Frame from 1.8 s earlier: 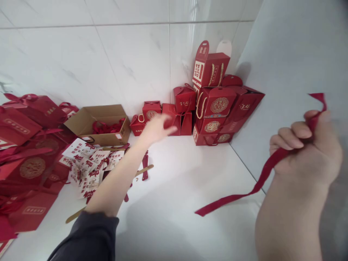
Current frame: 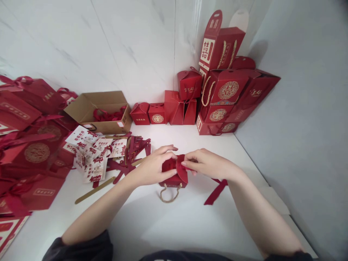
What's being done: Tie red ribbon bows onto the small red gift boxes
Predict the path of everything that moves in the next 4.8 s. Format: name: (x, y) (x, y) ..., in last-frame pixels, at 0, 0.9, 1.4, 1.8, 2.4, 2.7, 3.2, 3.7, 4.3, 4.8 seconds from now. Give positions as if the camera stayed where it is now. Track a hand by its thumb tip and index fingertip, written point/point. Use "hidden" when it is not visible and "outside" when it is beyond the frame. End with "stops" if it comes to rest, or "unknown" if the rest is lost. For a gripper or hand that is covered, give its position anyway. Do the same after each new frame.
red satin ribbon: (216, 184) (194, 172) (190, 172) (167, 164) (164, 163) (163, 163) (163, 164) (163, 164) (189, 170) (185, 169)
left hand: (177, 170)/(179, 163) (169, 153)/(170, 156) (167, 171)/(166, 152) (157, 165)/(165, 150) (158, 164)/(165, 151) (159, 165)/(166, 151) (162, 165)/(166, 150) (161, 159)/(159, 166) (149, 153)/(149, 154) (169, 171)/(157, 173)
right hand: (186, 164)/(194, 174) (182, 152)/(180, 153) (177, 154)/(178, 155) (176, 164)/(171, 167) (175, 163)/(162, 167) (169, 162)/(162, 164) (168, 162)/(161, 164) (169, 162)/(162, 164) (194, 162)/(193, 166) (191, 170)/(192, 173)

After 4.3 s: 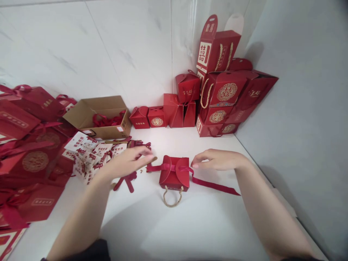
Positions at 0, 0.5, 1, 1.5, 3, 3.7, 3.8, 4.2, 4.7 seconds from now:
small red gift box with rope handle: (175, 173) (175, 173) (175, 173) (175, 173) (175, 173) (175, 173) (181, 181) (183, 179) (186, 174)
red satin ribbon: (191, 174) (187, 174) (188, 171) (182, 173) (182, 150) (192, 143) (189, 142) (189, 139) (194, 132)
left hand: (149, 158)/(149, 159) (170, 176)/(158, 179) (161, 174)/(156, 179) (141, 182)/(137, 188) (189, 137)/(187, 130) (183, 173)/(188, 156) (180, 181)/(191, 165) (182, 181)/(189, 176) (186, 167)/(191, 165)
right hand: (196, 166)/(195, 170) (193, 175)/(194, 177) (200, 172)/(199, 173) (214, 170)/(218, 172) (193, 128)/(191, 124) (197, 124)/(194, 127) (197, 119)/(194, 124) (197, 113)/(194, 119) (208, 101)/(204, 111)

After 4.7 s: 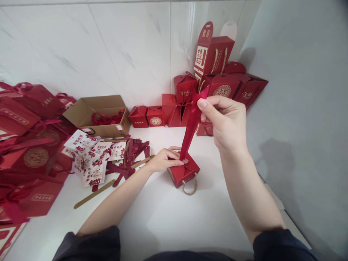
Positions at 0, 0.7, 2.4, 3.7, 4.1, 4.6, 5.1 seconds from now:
red satin ribbon: (190, 129) (183, 155) (176, 170) (181, 173) stops
left hand: (183, 163)/(188, 161) (184, 163)/(187, 163) (185, 164)/(184, 165) (177, 164)/(180, 165) (176, 165)/(180, 163) (176, 164)/(177, 165) (177, 166)/(176, 166)
right hand: (202, 100)/(199, 109) (191, 161)/(185, 156) (175, 155)/(173, 156) (184, 161)/(179, 161) (187, 161)/(181, 161) (189, 162)/(181, 158) (191, 157)/(187, 159)

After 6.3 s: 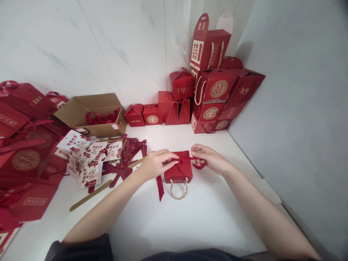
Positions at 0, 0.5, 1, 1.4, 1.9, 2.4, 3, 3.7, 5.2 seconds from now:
small red gift box with rope handle: (178, 167) (178, 167) (175, 168) (179, 169) (177, 169) (177, 168) (176, 173) stops
red satin ribbon: (178, 162) (178, 163) (176, 164) (178, 165) (177, 166) (177, 164) (176, 170) (176, 180) (174, 166)
left hand: (175, 163)/(178, 159) (170, 168)/(165, 168) (165, 166)/(157, 167) (169, 165)/(161, 167) (162, 172)/(158, 173) (168, 168)/(164, 175) (157, 174)/(157, 176) (161, 171)/(155, 175) (164, 170)/(163, 171)
right hand: (192, 151)/(194, 154) (194, 158)/(196, 153) (194, 157)/(194, 163) (190, 163)/(195, 169) (189, 162)/(194, 167) (186, 162)/(185, 156) (194, 161)/(197, 167) (199, 180)/(205, 187) (187, 164)/(192, 171)

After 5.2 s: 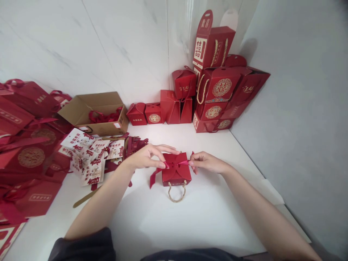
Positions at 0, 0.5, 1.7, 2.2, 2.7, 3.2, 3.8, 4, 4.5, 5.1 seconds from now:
left hand: (166, 168)/(165, 170) (177, 165)/(180, 158) (176, 162)/(172, 159) (174, 157)/(172, 159) (174, 156)/(170, 159) (174, 164)/(177, 161) (172, 161)/(173, 165) (172, 163)/(173, 165) (171, 163)/(174, 165) (175, 168)/(165, 165)
right hand: (189, 163)/(194, 170) (190, 164)/(192, 167) (180, 158)/(180, 161) (177, 163)/(178, 162) (181, 166)/(176, 167) (182, 166)/(180, 166) (177, 160)/(175, 161) (176, 163)/(176, 162) (181, 154)/(178, 157) (178, 163)/(181, 164)

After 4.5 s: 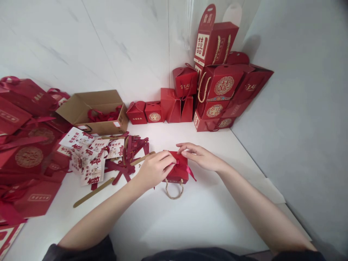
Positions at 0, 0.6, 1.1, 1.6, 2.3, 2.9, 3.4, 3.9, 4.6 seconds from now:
red satin ribbon: (181, 164) (176, 164) (178, 167) (178, 168) (176, 169) (176, 170) (176, 169) (176, 171) (174, 171)
left hand: (172, 163)/(175, 164) (177, 168)/(166, 165) (168, 165)/(164, 170) (166, 168)/(172, 171) (168, 175)/(170, 168) (168, 175)/(164, 170) (172, 172)/(167, 171) (173, 175)/(165, 170) (171, 178)/(160, 173)
right hand: (182, 154)/(179, 156) (180, 163)/(182, 164) (187, 162)/(190, 165) (187, 163)/(185, 160) (185, 165)/(189, 168) (183, 166)/(191, 169) (183, 165)/(186, 169) stops

